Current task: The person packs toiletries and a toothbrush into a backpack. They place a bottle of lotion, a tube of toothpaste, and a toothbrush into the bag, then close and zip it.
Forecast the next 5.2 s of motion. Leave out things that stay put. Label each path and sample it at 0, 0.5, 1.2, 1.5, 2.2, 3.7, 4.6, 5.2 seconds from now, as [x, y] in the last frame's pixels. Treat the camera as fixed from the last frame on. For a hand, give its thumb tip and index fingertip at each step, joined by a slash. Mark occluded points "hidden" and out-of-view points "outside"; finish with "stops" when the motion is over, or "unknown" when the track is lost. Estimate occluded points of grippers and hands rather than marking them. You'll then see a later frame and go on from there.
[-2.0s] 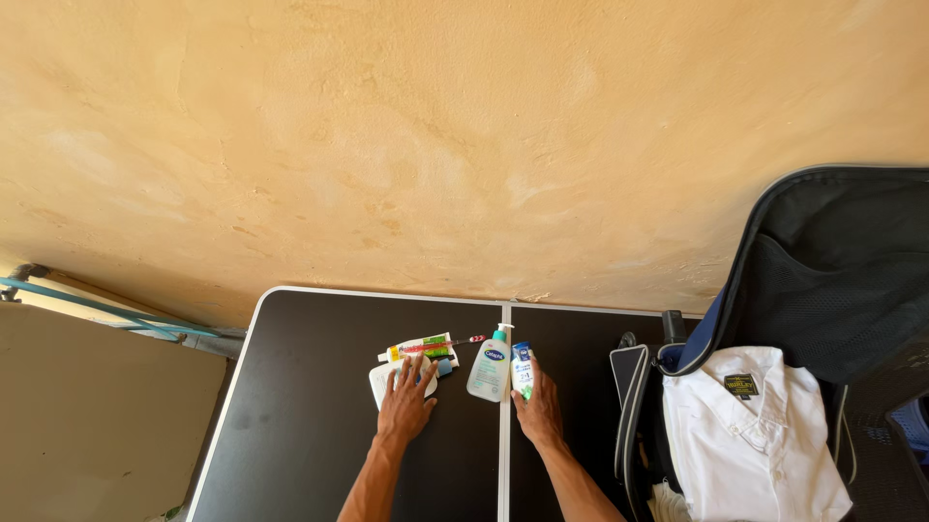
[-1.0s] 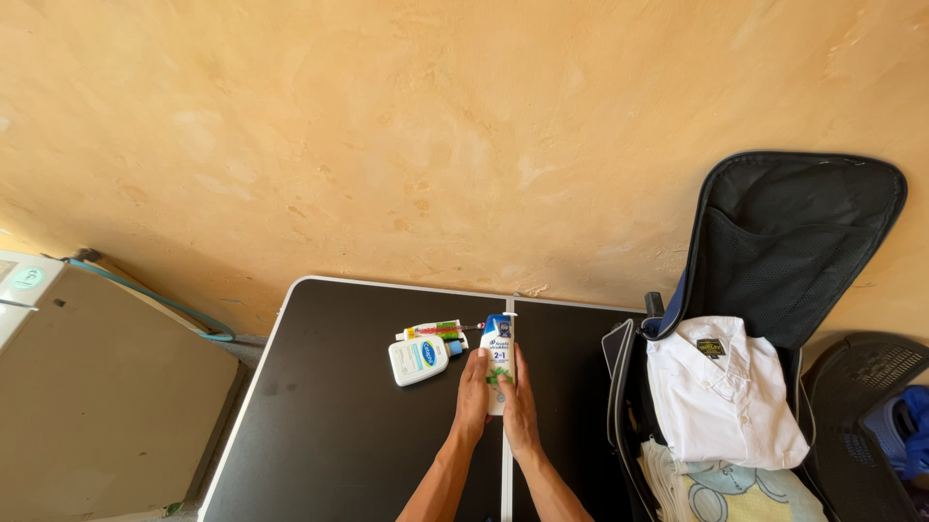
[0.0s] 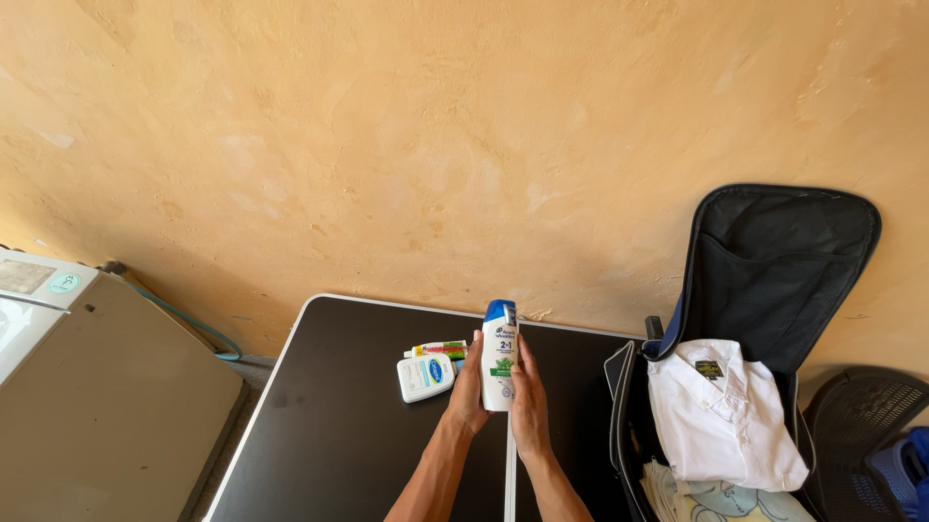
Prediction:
white Head & Shoulders shampoo bottle with blue cap: [499, 357] [507, 358] [507, 361] [505, 364] [502, 365] [496, 378] [500, 382] [496, 387]
left hand: [475, 337]/[508, 342] [496, 341]/[514, 338] [482, 336]/[502, 346] [484, 344]/[495, 336] [482, 355]/[500, 344] [469, 341]/[514, 345] [467, 348]/[503, 354] [483, 343]/[502, 349]
right hand: [517, 365]/[519, 337] [497, 374]/[515, 339] [513, 367]/[518, 337] [526, 365]/[518, 338] [516, 366]/[510, 349] [518, 363]/[494, 358] [522, 363]/[490, 369] [508, 373]/[476, 383]

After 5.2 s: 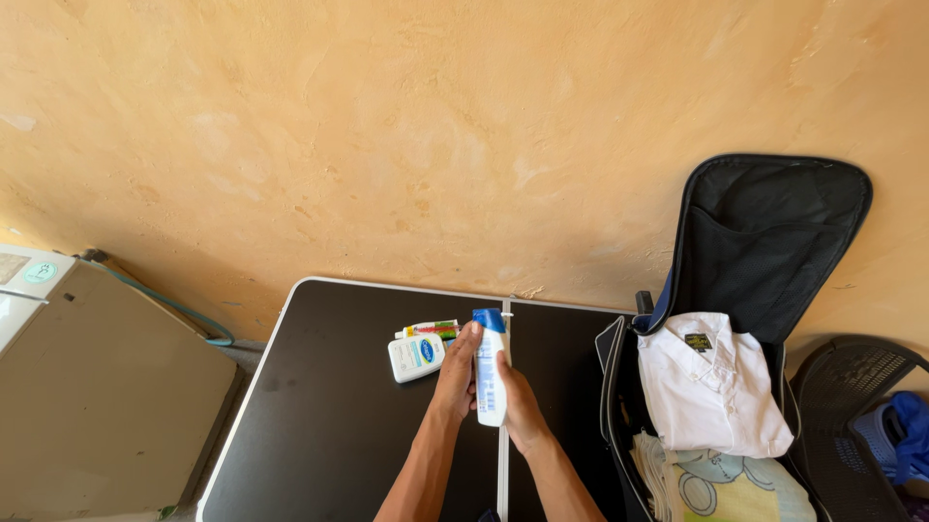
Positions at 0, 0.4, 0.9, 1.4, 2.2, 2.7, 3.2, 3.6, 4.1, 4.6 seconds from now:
white Head & Shoulders shampoo bottle with blue cap: [491, 368] [500, 367] [496, 369] [481, 376] [580, 408] [699, 458] [680, 450] [675, 467] [668, 473] [670, 496]
left hand: [475, 324]/[495, 329] [473, 320]/[493, 350] [475, 321]/[494, 351] [466, 330]/[499, 340] [560, 381]/[585, 393] [681, 427]/[694, 425] [657, 438]/[644, 429] [660, 459]/[659, 435] [646, 456]/[648, 432] [660, 454]/[654, 421]
right hand: [502, 353]/[470, 364] [529, 343]/[477, 354] [510, 351]/[479, 355] [480, 369]/[478, 355] [588, 401]/[579, 378] [706, 447]/[692, 416] [692, 459]/[686, 435] [676, 471]/[676, 444] [669, 477]/[673, 440] [667, 491]/[672, 458]

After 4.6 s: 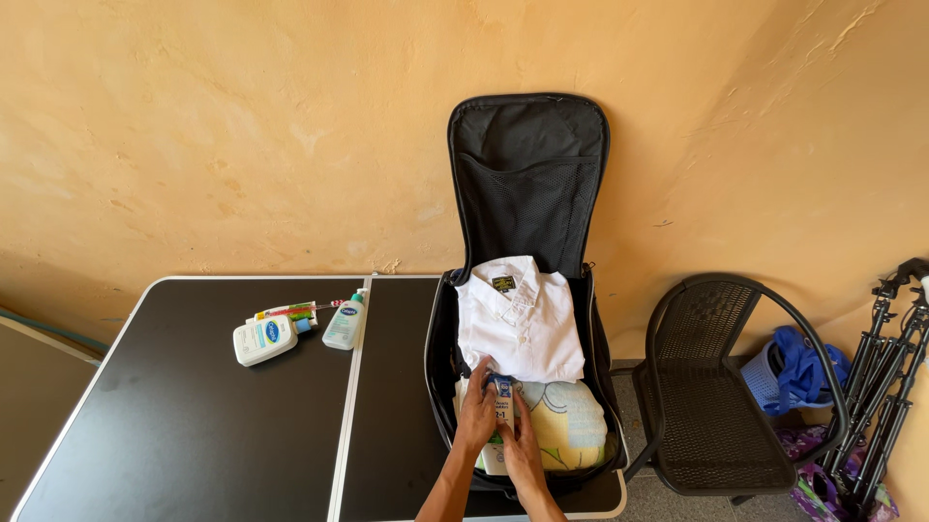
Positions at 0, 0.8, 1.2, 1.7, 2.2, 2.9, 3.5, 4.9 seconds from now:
white Head & Shoulders shampoo bottle with blue cap: [501, 423] [509, 414] [515, 407] stops
clear Cetaphil pump bottle with teal collar: [344, 323] [344, 323] [344, 323] [344, 323] [344, 323] [344, 323] [344, 323] [369, 333]
left hand: [491, 386]/[488, 357] [497, 393]/[493, 378] [507, 373]/[502, 356] [492, 356]/[485, 328] [432, 352]/[422, 327] [283, 346]/[280, 322] [303, 335]/[305, 316] [362, 333]/[358, 334]
right hand: [500, 420]/[514, 391] [519, 405]/[524, 384] [521, 375]/[525, 348] [504, 362]/[517, 323] [439, 361]/[444, 325] [293, 350]/[308, 314] [311, 350]/[320, 316] [365, 348]/[385, 328]

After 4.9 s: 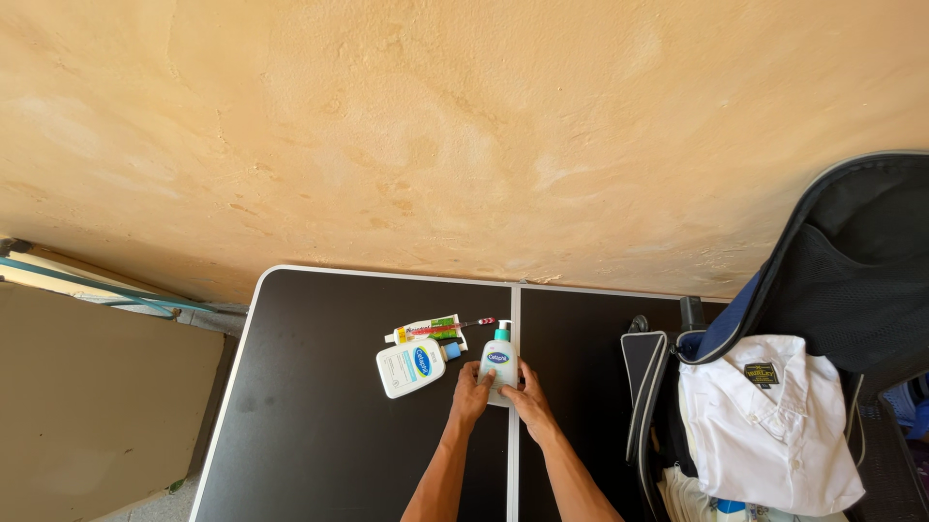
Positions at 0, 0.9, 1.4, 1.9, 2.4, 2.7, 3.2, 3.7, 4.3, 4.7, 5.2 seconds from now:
clear Cetaphil pump bottle with teal collar: [498, 367] [509, 398] [512, 426] [512, 422] [535, 442] [535, 448] [517, 430] [507, 433] [505, 447] [529, 443] [530, 457]
left hand: [493, 369]/[481, 362] [470, 398]/[481, 379] [468, 431]/[483, 400] [470, 429]/[478, 401] [517, 488]/[522, 425] [525, 519]/[527, 435] [515, 467]/[487, 411] [471, 433]/[477, 394] [467, 437]/[484, 397] [486, 457]/[486, 410] [500, 458]/[516, 422]
right hand: [498, 389]/[513, 358] [521, 425]/[540, 355] [527, 447]/[553, 368] [524, 440]/[551, 373] [564, 449]/[533, 388] [565, 447]/[529, 390] [524, 445]/[546, 374] [531, 478]/[546, 398] [508, 508]/[544, 417] [544, 465]/[564, 393] [544, 442]/[549, 386]

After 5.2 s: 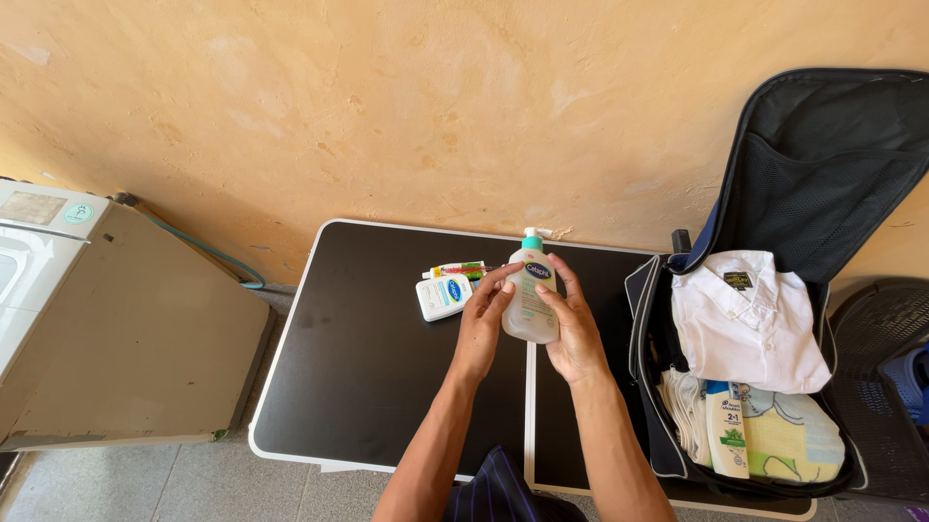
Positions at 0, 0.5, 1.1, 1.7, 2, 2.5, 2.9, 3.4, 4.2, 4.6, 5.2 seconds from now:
clear Cetaphil pump bottle with teal collar: [531, 291] [529, 296] [525, 282] [520, 289] [519, 290] [512, 290] [509, 297] [514, 301] [506, 309] [513, 310] [612, 332]
left hand: [510, 286]/[523, 267] [506, 284]/[515, 271] [520, 290]/[510, 256] [483, 285]/[513, 274] [482, 284]/[513, 275] [485, 281]/[506, 263] [519, 291]/[504, 267] [495, 284]/[506, 281] [489, 296]/[495, 298] [496, 295]/[501, 299] [603, 315]/[599, 321]
right hand: [543, 289]/[549, 259] [544, 299]/[536, 268] [527, 300]/[547, 265] [514, 309]/[540, 271] [521, 308]/[546, 269] [529, 307]/[538, 272] [518, 312]/[522, 284] [538, 300]/[524, 292] [530, 311]/[520, 301] [537, 310]/[525, 300] [637, 328]/[617, 319]

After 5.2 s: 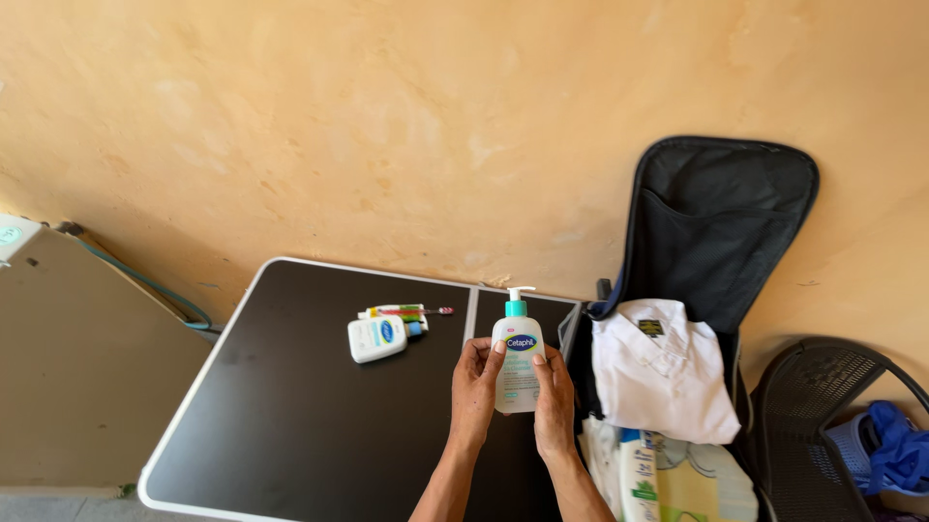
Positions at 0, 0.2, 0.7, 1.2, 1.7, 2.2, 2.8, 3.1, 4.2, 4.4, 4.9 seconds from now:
clear Cetaphil pump bottle with teal collar: [517, 360] [564, 378] [653, 405] [683, 432] [688, 451] [674, 467] [660, 481] [652, 482] [664, 476] [667, 477] [676, 484]
left hand: [501, 341]/[505, 349] [549, 361]/[550, 368] [641, 385]/[635, 393] [669, 410]/[666, 420] [682, 431]/[670, 439] [665, 447]/[653, 447] [656, 428]/[658, 431] [651, 408]/[657, 412] [652, 462]/[651, 431] [652, 467]/[651, 436] [675, 463]/[661, 433]
right hand: [541, 356]/[528, 349] [585, 376]/[568, 368] [670, 404]/[647, 393] [691, 426]/[676, 416] [696, 447]/[688, 433] [678, 460]/[678, 446] [668, 467]/[663, 452] [654, 471]/[651, 460] [665, 470]/[666, 446] [668, 471]/[671, 447] [677, 466]/[689, 433]

